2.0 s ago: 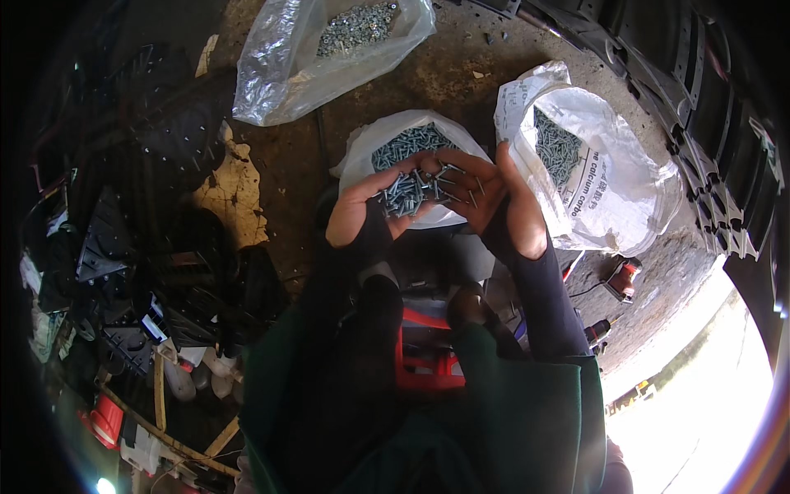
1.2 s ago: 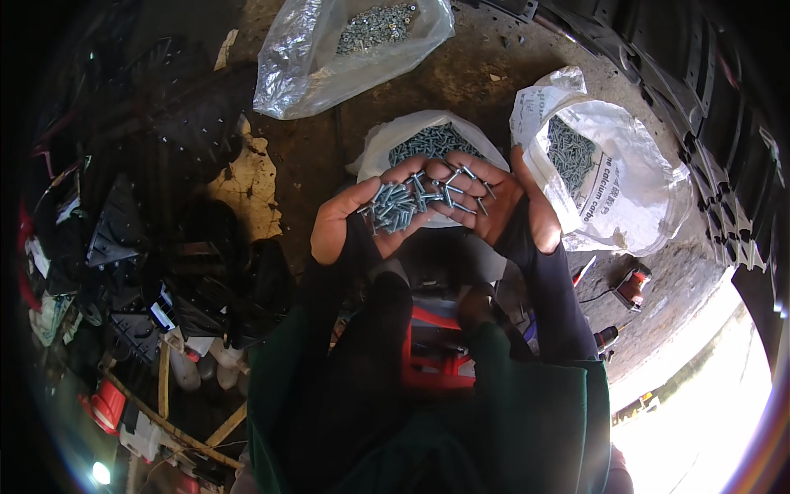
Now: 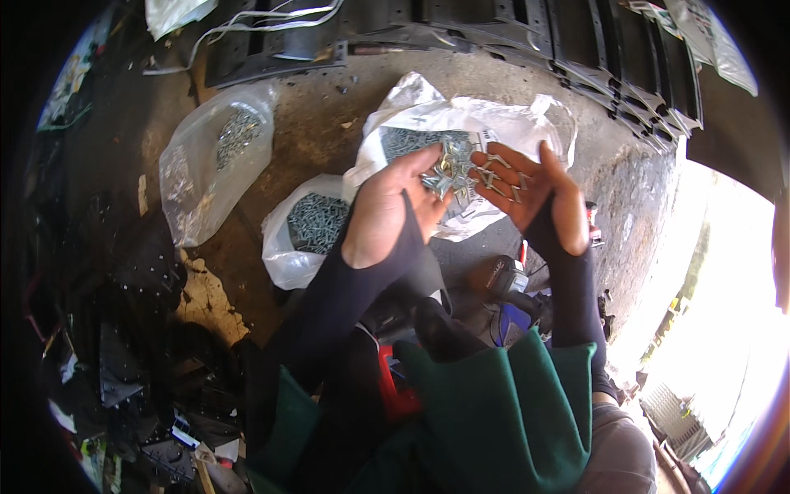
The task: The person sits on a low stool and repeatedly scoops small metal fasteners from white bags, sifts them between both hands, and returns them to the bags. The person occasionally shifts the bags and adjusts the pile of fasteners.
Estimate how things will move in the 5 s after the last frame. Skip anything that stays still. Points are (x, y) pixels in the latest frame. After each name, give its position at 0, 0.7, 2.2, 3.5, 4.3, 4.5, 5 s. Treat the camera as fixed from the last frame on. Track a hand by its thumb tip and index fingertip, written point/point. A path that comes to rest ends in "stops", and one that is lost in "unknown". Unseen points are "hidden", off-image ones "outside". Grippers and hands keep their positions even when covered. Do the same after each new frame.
handful of silver screws: hidden hidden (331, 234) (332, 255) stops
left hand: (425, 152)/(449, 148) (293, 248)/(310, 237) (304, 244)/(312, 230) (306, 239)/(321, 227) (309, 237)/(321, 230) (311, 236)/(324, 227) (311, 237)/(329, 224)
right hand: (545, 143)/(488, 150) (692, 381)/(650, 409) (343, 227)/(333, 218) (344, 240)/(326, 233) (348, 262)/(328, 230) (343, 268)/(321, 235) (335, 264)/(320, 249)

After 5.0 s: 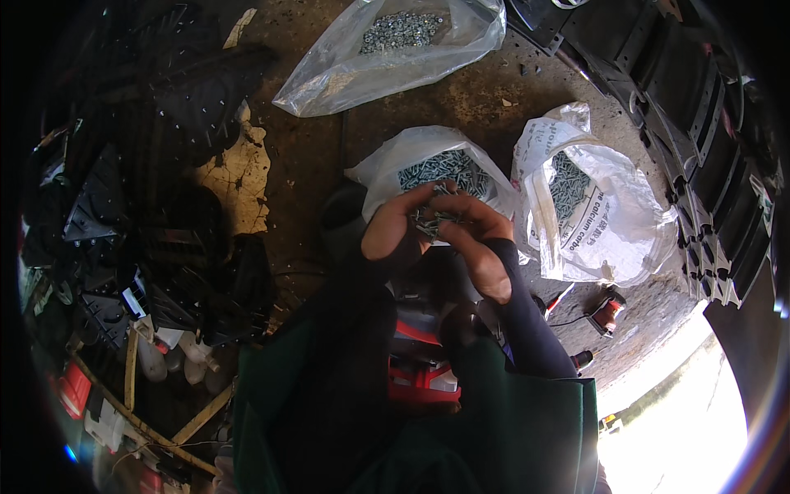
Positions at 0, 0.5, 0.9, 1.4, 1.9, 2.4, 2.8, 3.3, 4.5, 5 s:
handful of silver screws: (432, 221) (433, 221) (430, 221) (426, 220) (434, 217) (440, 212) (437, 208) (432, 212) (398, 204) (447, 209)
left hand: (420, 183)/(447, 184) (428, 188)/(451, 188) (430, 187)/(453, 189) (436, 187)/(462, 191) (436, 196)/(459, 194) (443, 205)/(455, 192) (432, 183)/(447, 181) (436, 195)/(447, 197) (358, 182)/(413, 167) (344, 229)/(438, 166)
right hand: (443, 229)/(433, 204) (437, 237)/(429, 207) (436, 228)/(431, 205) (437, 235)/(430, 209) (448, 242)/(449, 198) (479, 200)/(480, 179) (541, 231)/(529, 204) (465, 248)/(472, 246) (478, 199)/(461, 174) (473, 172)/(440, 158)

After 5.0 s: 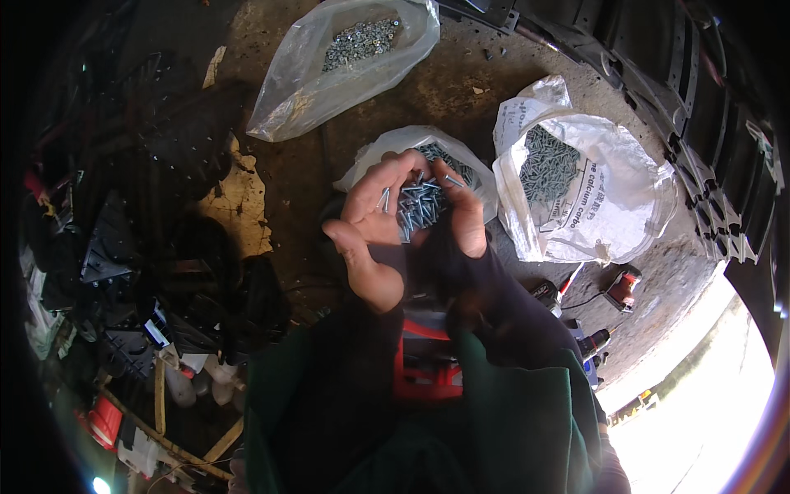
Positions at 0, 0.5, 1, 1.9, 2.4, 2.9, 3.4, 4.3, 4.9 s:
handful of silver screws: (418, 205) (426, 205) (430, 219) (441, 209) (445, 206) (567, 223) hidden hidden hidden
left hand: (314, 239)/(398, 165) (350, 230)/(413, 176) (320, 195)/(372, 173) (400, 177)/(428, 173) (393, 171)/(423, 164) (494, 139)/(555, 150) (532, 148)/(550, 164) (463, 125)/(459, 115) (477, 114)/(477, 104)
right hand: (445, 164)/(410, 157) (448, 168)/(414, 162) (446, 176)/(407, 184) (500, 178)/(436, 173) (536, 172)/(464, 157) (683, 242)/(634, 171) (640, 219)/(621, 190) (598, 139)/(601, 114) (614, 142)/(613, 128)

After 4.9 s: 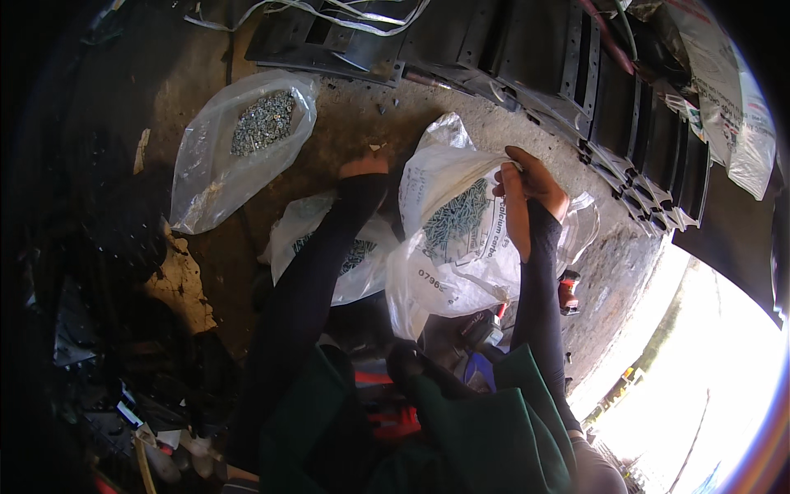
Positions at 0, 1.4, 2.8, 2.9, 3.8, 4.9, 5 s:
handful of silver screws: hidden hidden (334, 280) (333, 280) (314, 287) (326, 283) (327, 283)
left hand: (380, 168)/(380, 157) (299, 280)/(282, 267) (303, 264)/(328, 253) (304, 263)/(327, 253) (312, 260)/(328, 256) (299, 277)/(327, 263) (298, 277)/(326, 262)
right hand: (508, 170)/(508, 156) (338, 259)/(321, 246) (364, 257)/(335, 259) (361, 260)/(333, 261) (366, 286)/(328, 277) (349, 230)/(317, 248) (351, 227)/(317, 243)

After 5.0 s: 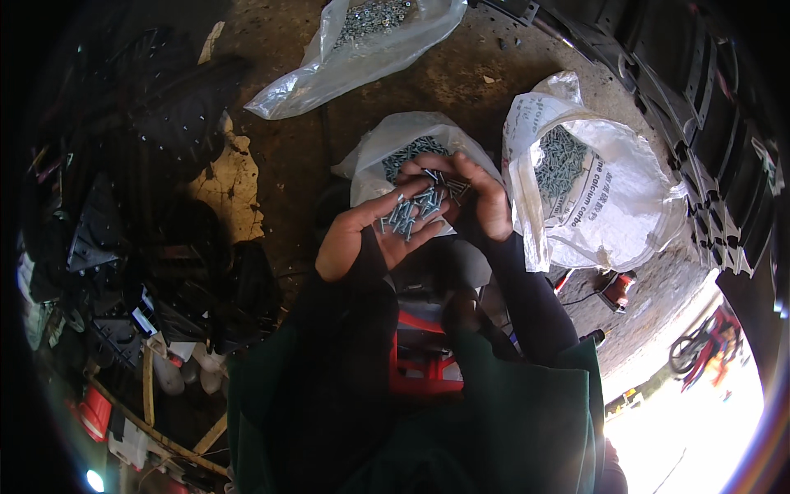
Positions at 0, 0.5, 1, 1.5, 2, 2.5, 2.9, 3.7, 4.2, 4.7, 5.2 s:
handful of silver screws: (418, 206) (425, 206) (434, 191) hidden hidden hidden hidden hidden hidden hidden hidden
handful of silver screws: hidden hidden hidden hidden hidden hidden (419, 185) (419, 194) (423, 188) (422, 195) (615, 268)
left hand: (389, 192)/(423, 183) (383, 189)/(422, 188) (377, 187)/(426, 190) (289, 196)/(342, 168) (410, 201)/(416, 178) (431, 176)/(439, 160) (414, 180)/(425, 172) (377, 188)/(420, 180) (372, 186)/(420, 188) (304, 171)/(354, 169) (410, 201)/(408, 172)
right hand: (460, 152)/(415, 161) (452, 158)/(414, 170) (444, 162)/(413, 170) (441, 261)/(420, 293) (646, 247)/(641, 192) (435, 238)/(436, 213) (458, 182)/(458, 158) (438, 163)/(407, 159) (436, 163)/(402, 168) (443, 168)/(405, 170) (642, 272)/(603, 237)

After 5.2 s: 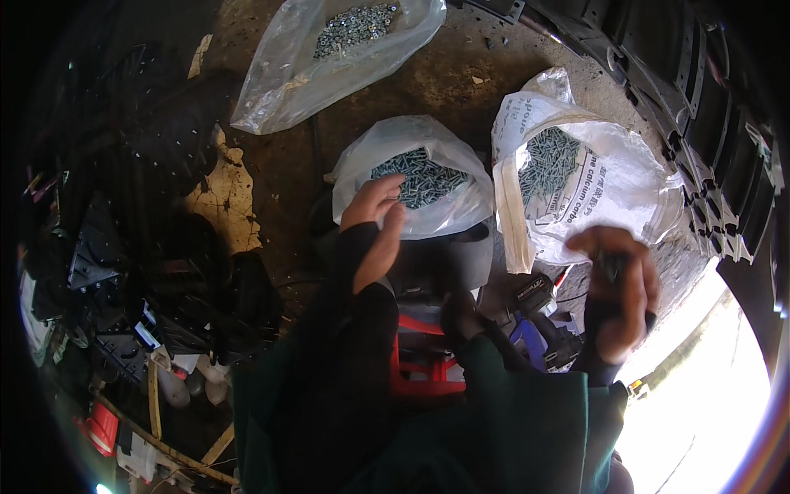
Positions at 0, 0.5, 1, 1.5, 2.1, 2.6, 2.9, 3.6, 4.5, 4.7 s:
left hand: (404, 207)/(400, 177) (419, 187)/(422, 160) (393, 194)/(415, 183) (385, 202)/(409, 186) (403, 204)/(408, 198) (407, 207)/(410, 202) (405, 206)/(408, 200) (366, 219)/(380, 213) (403, 195)/(407, 173) (420, 189)/(420, 164)
right hand: (637, 270)/(596, 236) (438, 313)/(434, 297) (434, 173)/(409, 175) (442, 168)/(404, 171) (431, 170)/(396, 180) (428, 171)/(397, 181) (427, 172)/(392, 182) (427, 177)/(393, 185) (655, 250)/(615, 198) (456, 304)/(444, 287)

